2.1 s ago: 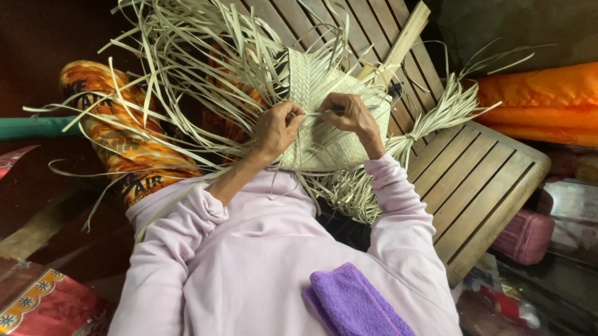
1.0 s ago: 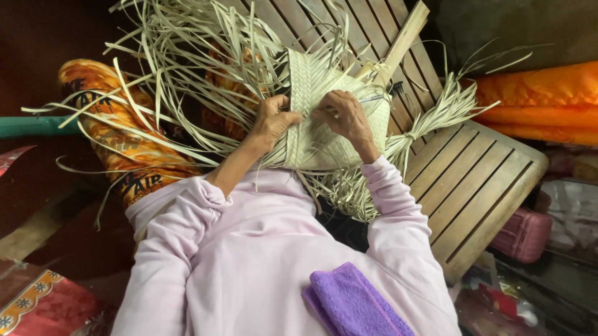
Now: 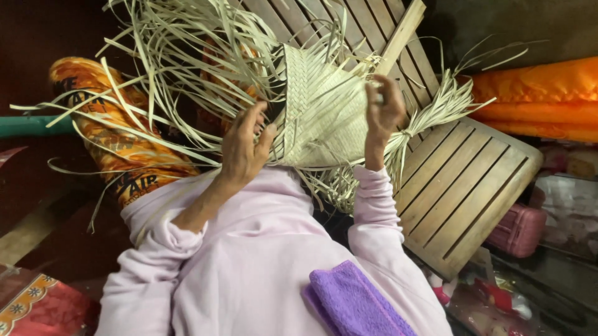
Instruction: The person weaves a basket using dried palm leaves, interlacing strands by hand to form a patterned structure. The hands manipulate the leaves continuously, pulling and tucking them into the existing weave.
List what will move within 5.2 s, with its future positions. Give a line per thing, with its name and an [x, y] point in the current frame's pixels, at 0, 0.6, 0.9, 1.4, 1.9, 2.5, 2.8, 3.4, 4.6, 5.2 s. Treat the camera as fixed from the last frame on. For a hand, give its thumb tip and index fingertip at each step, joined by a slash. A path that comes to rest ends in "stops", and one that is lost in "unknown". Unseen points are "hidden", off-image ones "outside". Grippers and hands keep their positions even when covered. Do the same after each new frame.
thin metal weaving tool: [376, 91] [321, 153] [349, 113] [344, 91] [357, 83] [366, 79] [366, 78] [370, 70] [377, 60] [386, 46]
dried palm leaf strip: [332, 91] [321, 100] [316, 101] [316, 98] [321, 94] [326, 94] [330, 92] [331, 89] [331, 83] [335, 80]
left hand: [270, 125]/[265, 106] [305, 122]/[300, 123] [291, 108]/[295, 121] [289, 122]/[290, 131] [288, 116]/[281, 129] [292, 113]/[287, 119] [302, 112]/[294, 119] [304, 112]/[291, 117] [301, 115]/[295, 113] [299, 113]/[286, 103]
right hand: [367, 79]/[373, 75] [288, 147]/[287, 145] [330, 103]/[334, 92] [334, 85]/[338, 91] [348, 72]/[353, 81] [352, 73]/[355, 82] [353, 69]/[358, 77] [365, 59]/[367, 69] [370, 50]/[375, 61] [384, 35]/[384, 45]

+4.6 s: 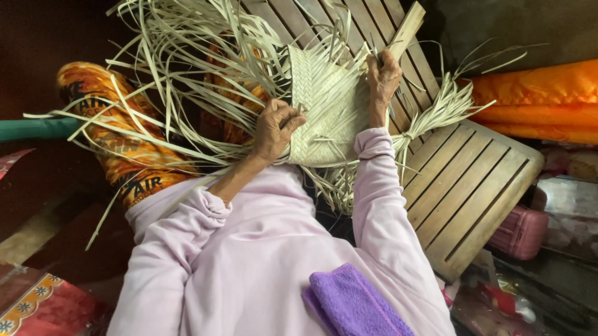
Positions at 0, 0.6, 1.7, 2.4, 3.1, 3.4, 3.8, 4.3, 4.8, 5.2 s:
thin metal weaving tool: [380, 65] [388, 52] [403, 41] [370, 150] [351, 154] [352, 157] [354, 164] [355, 167] [341, 185] [371, 140]
dried palm leaf strip: [335, 88] [338, 85] [346, 76] hidden hidden hidden hidden hidden hidden hidden
left hand: [306, 120]/[299, 118] [304, 118]/[291, 108] [309, 114]/[293, 125] [306, 129]/[302, 128] [302, 129]/[301, 128] [301, 127]/[299, 127] [301, 127]/[298, 126] [302, 131]/[300, 126] [308, 144]/[303, 133] [301, 149]/[302, 131]
right hand: [373, 55]/[378, 66] [386, 41]/[386, 51] [402, 34]/[401, 40] [349, 132]/[344, 126] [333, 134]/[329, 131] [332, 136]/[329, 134] [334, 146]/[331, 143] [332, 147]/[329, 144] [308, 181]/[304, 180] [343, 138]/[337, 139]

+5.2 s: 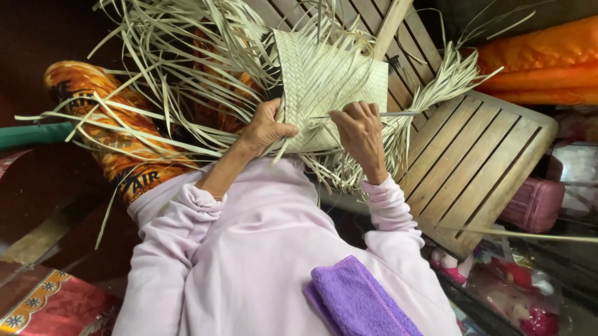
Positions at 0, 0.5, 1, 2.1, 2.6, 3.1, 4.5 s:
woven palm leaf basket: [331, 93] [332, 92] [330, 89] [319, 100] [314, 110] [314, 110] [323, 103]
thin metal weaving tool: [364, 115] [361, 97] [352, 82] [325, 106] [319, 112] [319, 112] [330, 104]
long dried palm leaf strip: [519, 235] [519, 235] [519, 235] [241, 143] [266, 119] [272, 102] [277, 227]
left hand: [295, 132]/[295, 113] [293, 130]/[293, 112] [296, 127]/[295, 113] [281, 137]/[283, 133] [278, 135]/[275, 136] [281, 122]/[276, 126] [285, 132]/[286, 131]
right hand: [337, 117]/[331, 118] [325, 108]/[325, 113] [312, 111]/[315, 114] [292, 124]/[291, 119] [268, 161]/[266, 153] [270, 150]/[271, 146] [319, 114]/[313, 105]

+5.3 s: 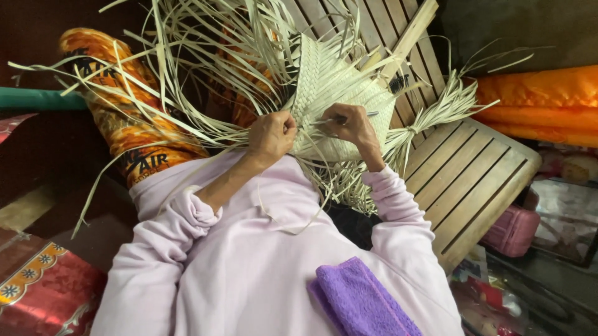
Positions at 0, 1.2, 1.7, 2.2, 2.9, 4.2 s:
long dried palm leaf strip: [285, 231] [254, 229] [266, 235] [264, 236] [306, 237] [261, 220]
left hand: [294, 129]/[294, 131] [297, 126]/[297, 123] [295, 126]/[295, 123] [296, 127]/[296, 123] [296, 127]/[297, 123] [304, 124]/[309, 119]

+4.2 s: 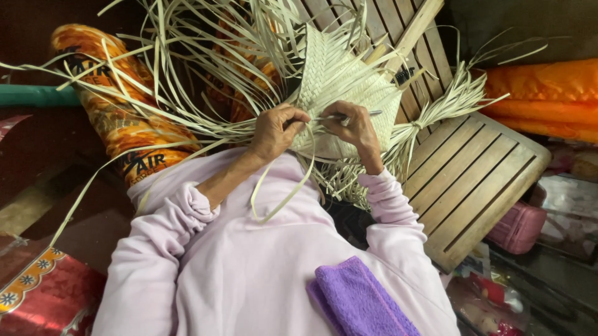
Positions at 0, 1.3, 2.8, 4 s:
thin metal weaving tool: [348, 116] [360, 116] [346, 114] [344, 118]
long dried palm leaf strip: [262, 221] [261, 223] [250, 233] [253, 234]
left hand: [306, 123]/[310, 118] [292, 121]/[289, 124] [294, 129]/[291, 129] [292, 131]/[291, 133]
right hand: [319, 124]/[318, 116] [334, 112]/[336, 114] [313, 124]/[315, 119] [314, 125]/[317, 120]

